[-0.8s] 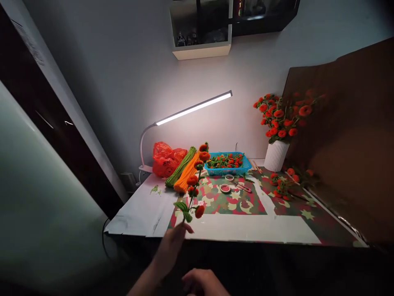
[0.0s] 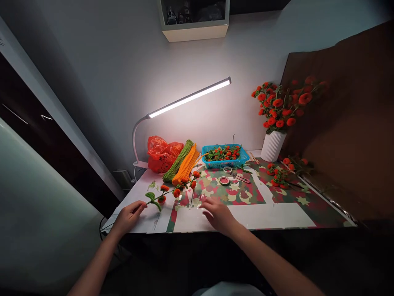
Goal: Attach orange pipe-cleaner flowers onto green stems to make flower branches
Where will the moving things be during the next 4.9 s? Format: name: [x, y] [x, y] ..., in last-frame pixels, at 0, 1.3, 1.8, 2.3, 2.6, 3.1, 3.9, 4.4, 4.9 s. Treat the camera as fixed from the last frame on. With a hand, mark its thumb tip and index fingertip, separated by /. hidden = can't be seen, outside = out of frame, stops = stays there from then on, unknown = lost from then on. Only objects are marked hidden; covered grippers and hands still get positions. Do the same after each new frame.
orange flower branch with leaves: [167, 194] [160, 200] stops
long green stem wire: hidden [258, 195] [238, 210] [220, 223] [225, 230] [220, 210] [225, 220] stops
green floral tape roll: [225, 180] [225, 180] [225, 180] [225, 180] [225, 180] [225, 180] [232, 187] stops
left hand: [148, 205]/[148, 209] [138, 208]/[139, 209] [144, 198]/[143, 196] [211, 166]/[213, 167] [213, 171]/[212, 177] [221, 173]/[217, 171] [219, 173]/[218, 172] [224, 177]/[223, 180] [226, 179]/[225, 183]
right hand: [205, 214]/[199, 214] [280, 209]/[280, 206] unknown

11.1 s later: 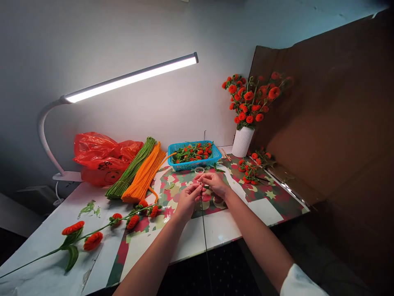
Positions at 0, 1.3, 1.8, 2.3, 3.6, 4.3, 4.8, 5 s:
long green stem wire: [204, 234] [206, 232] [207, 231] [208, 232] [227, 172] [237, 155] [238, 158] [238, 158]
green floral tape roll: [218, 200] [219, 199] [218, 200] [218, 200] [225, 166] [231, 157] stops
left hand: [204, 187]/[204, 186] [205, 188]/[207, 188] [207, 189]/[207, 192] [207, 191]/[209, 189] [221, 177]/[224, 177] [205, 147]/[206, 148] [203, 151]/[208, 149] [199, 149]/[203, 152]
right hand: [200, 179]/[200, 184] [202, 180]/[202, 182] [202, 180]/[201, 182] [204, 180]/[203, 184] [227, 163]/[227, 167] [239, 157]/[236, 158] [239, 159]/[237, 162] [239, 158]/[238, 165]

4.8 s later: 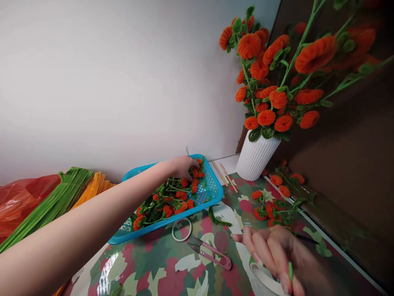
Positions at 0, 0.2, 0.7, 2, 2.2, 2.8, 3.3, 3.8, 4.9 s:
long green stem wire: [291, 278] [290, 273] [291, 271] [296, 272] [296, 271] [296, 269] [295, 268] [296, 269] [296, 271]
green floral tape roll: [268, 280] [267, 273] [267, 269] [269, 267] [270, 268] [275, 269] [275, 268] [277, 271] [280, 274]
blue plastic basket of flowers: [169, 197] [169, 197] [169, 197] [169, 197] [169, 197] [165, 199] [160, 208] [155, 207] [155, 207]
left hand: [191, 179]/[199, 171] [181, 182]/[191, 182] [187, 172]/[181, 177] [183, 175]/[186, 164] [183, 173]/[186, 164] [182, 182]/[179, 183] [181, 184]/[175, 183] [179, 184]/[175, 183] [180, 188]/[174, 187]
right hand: outside/[291, 292] outside/[292, 294] [300, 292]/[293, 285] outside/[294, 284] outside/[293, 289] [292, 266]/[301, 285] outside/[302, 284] [315, 293]/[297, 282] [309, 288]/[298, 282]

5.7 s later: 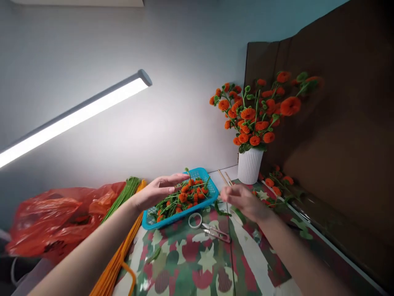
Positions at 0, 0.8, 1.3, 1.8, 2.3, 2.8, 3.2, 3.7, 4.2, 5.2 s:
long green stem wire: [231, 247] outside outside outside outside outside outside outside outside outside
green floral tape roll: hidden [199, 245] [189, 264] [173, 295] [174, 251] [168, 252] [164, 265] [175, 258] [175, 253] [170, 265]
green pipe-cleaner bud sprig: [188, 175] outside outside [156, 244] [159, 220] [156, 222] [156, 221] [158, 223] [157, 222] [161, 230]
left hand: [175, 190]/[188, 179] [186, 245]/[187, 240] outside [161, 237]/[155, 231] [164, 230]/[172, 224] [163, 230]/[170, 223] [161, 231]/[166, 224] [166, 236]/[168, 223] [168, 235]/[169, 225] [161, 244]/[165, 237]
right hand: [224, 197]/[231, 203] [185, 222]/[192, 220] [213, 274]/[222, 267] [161, 256]/[167, 248] [159, 225]/[162, 227] [155, 226]/[162, 227] [155, 224]/[163, 224] [155, 224]/[161, 221] [154, 226]/[160, 221] [162, 236]/[164, 233]

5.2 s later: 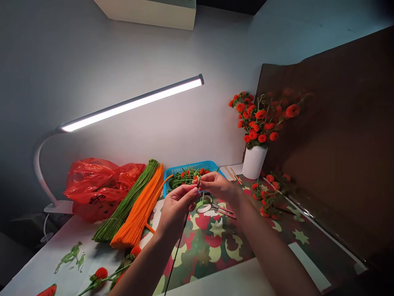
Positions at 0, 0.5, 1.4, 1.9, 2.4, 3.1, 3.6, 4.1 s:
long green stem wire: [179, 247] [179, 245] [174, 245] [180, 248] [198, 243] [197, 246] [195, 246] [201, 248]
green floral tape roll: [204, 205] [204, 199] [205, 213] [209, 199] [214, 202] [211, 197] [210, 203] [215, 202]
left hand: [198, 190]/[198, 190] [196, 186]/[197, 193] [196, 187]/[198, 192] [201, 190]/[201, 195] [206, 192]/[206, 196] [203, 193]/[202, 199] [203, 191]/[201, 196] [208, 195]/[210, 201]
right hand: [200, 184]/[196, 187] [197, 182]/[196, 182] [199, 181]/[194, 184] [200, 182]/[198, 182] [201, 183]/[202, 185] [199, 185]/[204, 190] [201, 185]/[197, 188] [206, 187]/[210, 193]

